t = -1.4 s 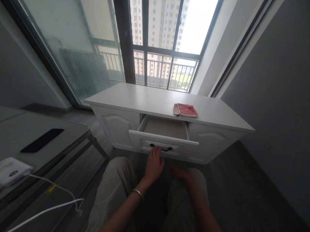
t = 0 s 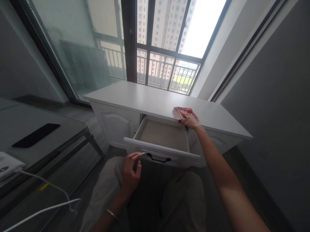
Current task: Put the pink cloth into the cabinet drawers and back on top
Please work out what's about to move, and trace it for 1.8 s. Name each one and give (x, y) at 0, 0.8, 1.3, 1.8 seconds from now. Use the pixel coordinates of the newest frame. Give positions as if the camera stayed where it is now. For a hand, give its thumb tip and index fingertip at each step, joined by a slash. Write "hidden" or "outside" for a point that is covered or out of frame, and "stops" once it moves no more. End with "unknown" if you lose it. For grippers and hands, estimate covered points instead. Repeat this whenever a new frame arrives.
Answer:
pink cloth: (184, 114) (176, 108) (150, 127) hidden
left hand: (137, 161)/(141, 155) (113, 152)/(115, 156) (113, 152)/(114, 156) (116, 150)/(118, 155)
right hand: (180, 122)/(180, 112) (177, 114)/(179, 106) (154, 127)/(151, 123) unknown

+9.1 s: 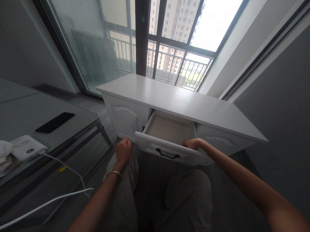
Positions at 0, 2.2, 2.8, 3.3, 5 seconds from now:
pink cloth: hidden (194, 129) (201, 134) (210, 140) (210, 158)
left hand: (127, 141)/(130, 146) (130, 140)/(133, 145) (130, 141)/(133, 146) (130, 141)/(132, 146) (168, 160)/(168, 153)
right hand: (189, 156)/(187, 154) (186, 137)/(186, 136) (189, 151)/(194, 153) (221, 140)/(217, 139) (215, 164)/(211, 160)

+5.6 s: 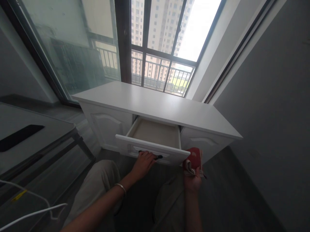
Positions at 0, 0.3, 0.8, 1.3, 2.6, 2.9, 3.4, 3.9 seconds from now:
pink cloth: (193, 161) (192, 162) (193, 162) (192, 162) (188, 158) stops
white drawer with black handle: (151, 152) (154, 143) (157, 130) stops
white drawer with black handle: hidden (155, 151) (155, 151) (155, 151) (156, 144) (155, 145) (150, 158) (146, 173)
left hand: (155, 160)/(157, 159) (158, 149)/(158, 149) (161, 133)/(160, 133) (161, 133)/(160, 132) (153, 151)/(155, 146) (153, 154)/(155, 147) (148, 170)/(150, 160) (146, 187)/(147, 175)

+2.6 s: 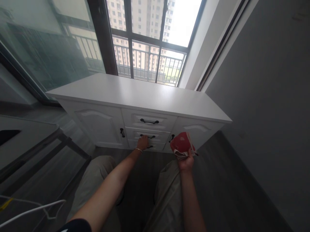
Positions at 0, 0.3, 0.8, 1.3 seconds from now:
white drawer with black handle: (148, 136) (147, 137) (143, 150) (141, 164)
left hand: (149, 143)/(150, 138) (148, 146)/(150, 139) (145, 161)/(146, 152) (144, 177)/(144, 166)

